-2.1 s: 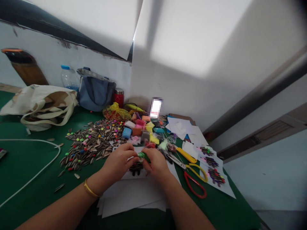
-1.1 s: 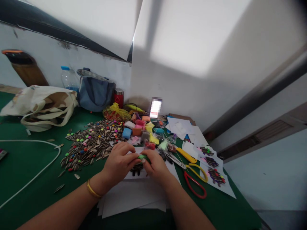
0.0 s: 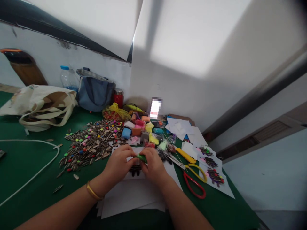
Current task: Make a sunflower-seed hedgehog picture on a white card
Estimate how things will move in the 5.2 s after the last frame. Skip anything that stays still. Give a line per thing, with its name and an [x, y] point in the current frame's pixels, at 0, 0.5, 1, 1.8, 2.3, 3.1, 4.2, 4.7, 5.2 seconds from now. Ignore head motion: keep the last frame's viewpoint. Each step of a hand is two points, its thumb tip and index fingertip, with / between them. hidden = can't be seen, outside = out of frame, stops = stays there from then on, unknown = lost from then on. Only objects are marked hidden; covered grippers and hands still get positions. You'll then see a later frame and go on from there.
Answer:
green clay in plastic bag: [142, 158] [142, 158] [141, 157] [142, 161] [142, 160] [143, 158] [141, 156] [148, 149] [141, 150]
left hand: [137, 157]/[137, 158] [136, 157]/[136, 159] [135, 156]/[135, 158] [138, 158]/[138, 161] [137, 158]/[137, 161] [137, 156]/[139, 154] [137, 155]/[138, 155] [133, 148]/[133, 145] [136, 149]/[136, 148]
right hand: [143, 161]/[139, 156] [143, 161]/[139, 155] [141, 162]/[138, 150] [140, 162]/[137, 156] [140, 162]/[137, 154] [141, 160]/[139, 152] [143, 161]/[139, 148] [149, 156]/[147, 141] [144, 154]/[141, 146]

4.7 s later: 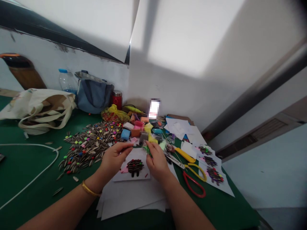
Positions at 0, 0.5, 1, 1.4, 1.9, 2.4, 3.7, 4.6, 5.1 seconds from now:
green clay in plastic bag: [147, 149] [140, 150] [144, 149] stops
tiny green clay ball: [133, 146] [135, 150] [138, 155] [140, 158] [140, 156] hidden hidden hidden hidden
left hand: [132, 148]/[133, 145] [135, 150]/[135, 148] [140, 155]/[138, 160] [141, 157]/[141, 158] [140, 155]/[140, 156] [142, 158]/[140, 161] [136, 151]/[138, 154] [139, 169]/[140, 166] [139, 168]/[140, 166]
right hand: [149, 156]/[146, 142] [144, 155]/[141, 147] [140, 161]/[137, 155] [142, 160]/[139, 153] [144, 159]/[139, 153] [139, 162]/[137, 156] [151, 150]/[149, 148] [147, 169]/[144, 169] [146, 169]/[142, 169]

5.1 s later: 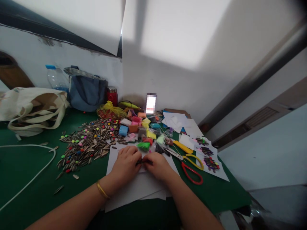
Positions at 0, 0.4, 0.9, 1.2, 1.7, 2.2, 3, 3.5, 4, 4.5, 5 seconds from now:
white card with seed hedgehog: [141, 165] [141, 165] [141, 165] [141, 165] [141, 165] [141, 165] [132, 162] [132, 165] [126, 171] [129, 163] [144, 157]
left hand: [139, 162]/[140, 161] [138, 161]/[139, 160] [138, 163]/[139, 161] [128, 146]/[126, 148] [122, 150]/[125, 150] [121, 151]/[123, 150] [123, 150]/[124, 151] [125, 154]/[126, 154] [123, 154]/[123, 154] [126, 148]/[124, 147] [124, 138]/[124, 136]
right hand: [146, 163]/[142, 163] [145, 164]/[141, 164] [145, 164]/[141, 164] [149, 156]/[146, 156] [148, 165]/[146, 165] [147, 169]/[147, 170] [152, 162]/[149, 162] [150, 162]/[148, 161] [148, 162]/[145, 154] [146, 159]/[144, 163] [158, 156]/[159, 161]

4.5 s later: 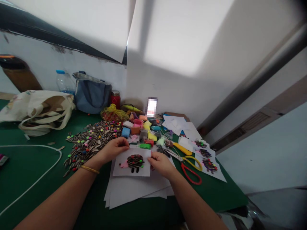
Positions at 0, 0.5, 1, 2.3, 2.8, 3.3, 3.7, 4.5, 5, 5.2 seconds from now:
white card with seed hedgehog: [133, 162] [146, 157] [180, 150] [196, 138] stops
left hand: [130, 148]/[127, 148] [128, 139]/[127, 137] [135, 146]/[134, 145] [137, 160]/[140, 161] [133, 159]/[136, 160] [133, 156]/[134, 159] [131, 152]/[134, 152] [132, 151]/[135, 151] [134, 152]/[135, 153] [134, 153]/[134, 154]
right hand: [148, 159]/[146, 163] [160, 156]/[160, 161] [191, 155]/[193, 159] [203, 137]/[204, 136] [146, 152]/[145, 144] [147, 150]/[146, 144] [149, 147]/[147, 141] [154, 170]/[153, 170] [168, 141]/[167, 142] [166, 140]/[165, 141]

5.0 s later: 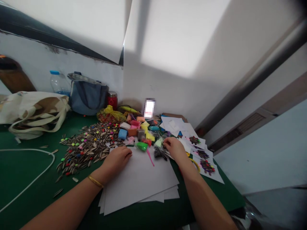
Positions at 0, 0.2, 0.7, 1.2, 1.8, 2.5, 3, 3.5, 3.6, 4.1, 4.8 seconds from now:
blank white paper sheet: [137, 178] [137, 178] [137, 178] [135, 177] [131, 175] [176, 137] [172, 129] [131, 184] [136, 178] [131, 168] [139, 146]
left hand: [131, 155]/[132, 156] [131, 155]/[131, 157] [129, 155]/[131, 156] [124, 150]/[127, 150] [117, 137]/[117, 137] [127, 159]/[130, 161] [146, 202]/[150, 177] [125, 143]/[134, 148] [121, 142]/[131, 147] [118, 142]/[127, 142] [113, 136]/[130, 138]
right hand: [166, 143]/[165, 144] [163, 142]/[163, 143] [156, 156]/[156, 158] [152, 166]/[152, 166] [148, 172]/[146, 175] [190, 142]/[192, 137] [184, 155]/[180, 152] [164, 187]/[162, 195] [161, 184]/[164, 186] [157, 170]/[153, 169] [159, 144]/[160, 150]

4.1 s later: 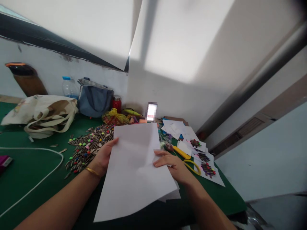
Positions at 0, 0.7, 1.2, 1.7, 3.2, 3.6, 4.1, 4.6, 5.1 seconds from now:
blank white paper sheet: [136, 165] [143, 146] [147, 148] [146, 154] [149, 175] [150, 176] [149, 176] [148, 171] [143, 156]
left hand: [123, 142]/[131, 143] [119, 136]/[134, 139] [130, 143]/[134, 140] [135, 149]/[133, 146] [138, 156]/[136, 157] [138, 156]/[135, 158] [137, 156]/[135, 158] [135, 148]/[134, 144] [140, 152]/[139, 147]
right hand: [159, 168]/[155, 168] [161, 145]/[162, 151] [165, 148]/[165, 149] [165, 153]/[169, 137] [153, 160]/[158, 162] [154, 161]/[158, 163] [154, 161]/[158, 163] [155, 159]/[160, 161] [152, 150]/[152, 152]

